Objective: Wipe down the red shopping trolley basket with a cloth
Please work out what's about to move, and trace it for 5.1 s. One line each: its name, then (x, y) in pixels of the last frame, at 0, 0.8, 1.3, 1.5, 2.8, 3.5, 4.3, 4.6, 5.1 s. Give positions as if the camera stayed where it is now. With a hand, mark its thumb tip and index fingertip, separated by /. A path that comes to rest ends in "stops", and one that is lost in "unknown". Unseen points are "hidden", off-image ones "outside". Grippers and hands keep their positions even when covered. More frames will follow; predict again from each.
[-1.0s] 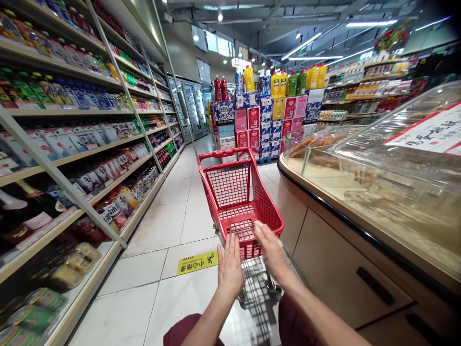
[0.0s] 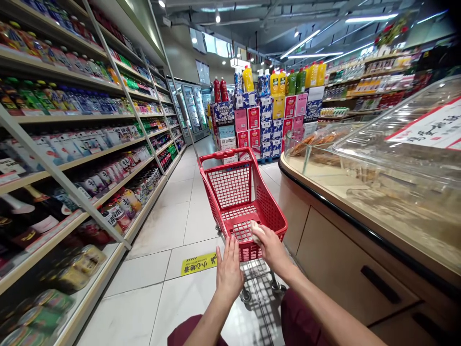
off-white cloth: (256, 230) (249, 232) (248, 234) (281, 222) (289, 224) (281, 227) (260, 234) (251, 236) (251, 239)
left hand: (233, 269)/(238, 241) (239, 268)/(240, 241) (241, 269)/(243, 242) (239, 269)/(243, 242) (249, 270)/(250, 243) (246, 270)/(247, 243) (233, 258)/(240, 233) (234, 259)/(242, 235) (238, 263)/(245, 238)
right hand: (263, 238)/(254, 227) (260, 242)/(250, 229) (262, 243)/(251, 231) (280, 234)/(271, 223) (292, 236)/(280, 222) (286, 240)/(274, 225) (275, 245)/(262, 232) (267, 245)/(255, 232) (267, 247)/(254, 234)

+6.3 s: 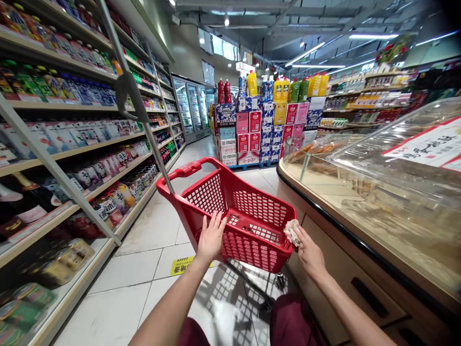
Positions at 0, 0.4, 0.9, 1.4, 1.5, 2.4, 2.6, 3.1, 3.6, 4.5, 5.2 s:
red shopping trolley: (232, 215) (224, 220) (219, 224) (221, 225) (220, 226) (220, 225) (222, 225) (222, 229) (222, 227) (220, 222) (221, 222)
off-white cloth: (292, 232) (286, 232) (282, 223) (236, 226) (242, 227) (267, 221) (270, 224) (215, 228) (174, 221) (226, 221) (291, 220)
left hand: (228, 235)/(231, 219) (231, 247)/(234, 226) (221, 245)/(222, 225) (223, 248)/(223, 228) (218, 249)/(220, 227) (220, 249)/(220, 227) (223, 250)/(222, 228) (191, 250)/(196, 228) (162, 252)/(166, 227) (208, 250)/(210, 226) (211, 250)/(213, 225)
right hand: (303, 246)/(292, 227) (291, 246)/(279, 226) (279, 232)/(273, 218) (247, 236)/(239, 224) (255, 237)/(244, 226) (269, 233)/(264, 223) (268, 236)/(261, 224) (222, 243)/(214, 230) (180, 237)/(171, 226) (235, 234)/(229, 225) (282, 229)/(277, 218)

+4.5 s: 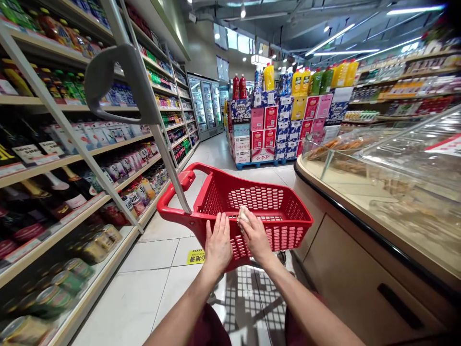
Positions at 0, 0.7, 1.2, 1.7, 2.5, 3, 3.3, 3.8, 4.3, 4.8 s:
off-white cloth: (243, 214) (311, 218) (297, 215) (288, 218) (262, 223) (272, 221) (248, 223) (219, 219) (231, 218) (287, 218)
left hand: (227, 240)/(228, 218) (229, 241)/(230, 218) (241, 240)/(241, 220) (239, 242)/(242, 220) (239, 244)/(241, 221) (234, 244)/(234, 221) (232, 243)/(232, 220) (209, 239)/(212, 217) (203, 238)/(206, 215) (234, 238)/(236, 217)
right hand: (252, 228)/(246, 218) (300, 226)/(296, 215) (297, 226)/(291, 215) (296, 225)/(285, 215) (278, 234)/(265, 223) (281, 234)/(269, 220) (267, 235)/(254, 219) (236, 233)/(222, 217) (246, 228)/(234, 215) (291, 229)/(282, 215)

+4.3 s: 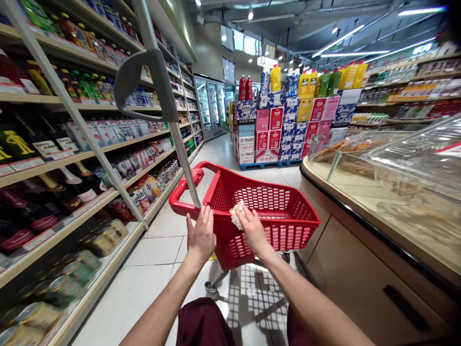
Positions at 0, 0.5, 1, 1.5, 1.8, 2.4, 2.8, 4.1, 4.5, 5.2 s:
off-white cloth: (238, 214) (293, 217) (320, 221) (306, 221) (297, 219) (241, 218) (228, 214) (301, 221) (310, 239) (284, 248)
left hand: (210, 232)/(213, 210) (240, 233)/(243, 214) (254, 237)/(255, 217) (258, 237)/(258, 218) (247, 235)/(250, 216) (225, 232)/(227, 212) (210, 231)/(212, 210) (245, 233)/(250, 214) (248, 233)/(251, 215) (236, 234)/(242, 215)
right hand: (252, 225)/(240, 212) (297, 228)/(287, 213) (315, 231)/(306, 214) (306, 232)/(297, 214) (296, 230)/(286, 212) (258, 229)/(246, 214) (238, 223)/(228, 207) (312, 235)/(303, 217) (318, 252)/(307, 235) (290, 250)/(277, 239)

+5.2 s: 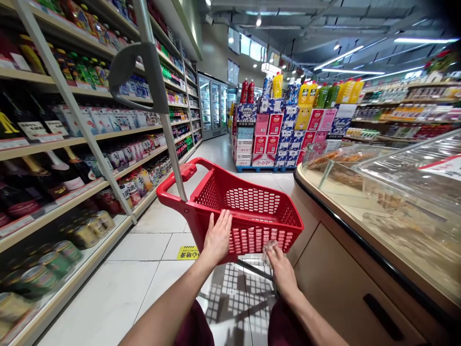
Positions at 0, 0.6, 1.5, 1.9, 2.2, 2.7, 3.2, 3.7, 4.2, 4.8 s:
off-white cloth: (270, 250) (245, 232) (199, 239) (217, 236) (240, 241) (264, 233) (286, 230) (294, 247) (260, 223) (243, 240)
left hand: (224, 233)/(232, 214) (213, 246)/(219, 226) (172, 254)/(176, 228) (192, 251)/(197, 226) (213, 248)/(219, 226) (238, 244)/(243, 223) (252, 244)/(258, 225) (253, 248)/(260, 229) (229, 241)/(234, 221) (214, 246)/(220, 225)
right hand: (276, 252)/(264, 240) (252, 246)/(242, 235) (202, 239)/(192, 230) (223, 240)/(214, 231) (246, 244)/(235, 234) (272, 250)/(262, 235) (291, 251)/(282, 235) (300, 257)/(289, 238) (270, 245)/(259, 229) (247, 244)/(235, 233)

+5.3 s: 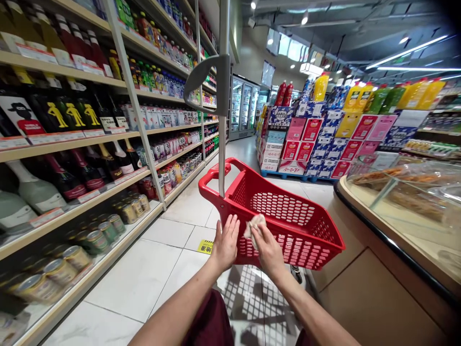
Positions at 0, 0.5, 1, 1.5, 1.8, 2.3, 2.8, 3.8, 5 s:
off-white cloth: (254, 228) (230, 209) (268, 239) (297, 246) (315, 254) (338, 242) (342, 234) (323, 236) (324, 237)
left hand: (233, 243)/(240, 223) (214, 239)/(218, 216) (233, 244)/(239, 222) (266, 250)/(273, 230) (278, 252)/(285, 232) (291, 254)/(301, 236) (259, 229)/(266, 210) (262, 234)/(266, 214) (265, 237)/(269, 219)
right hand: (261, 242)/(251, 229) (235, 229)/(227, 218) (273, 249)/(262, 235) (304, 259)/(291, 243) (317, 263)/(306, 247) (343, 268)/(334, 246) (350, 255)/(345, 234) (330, 250)/(320, 229) (321, 250)/(312, 229)

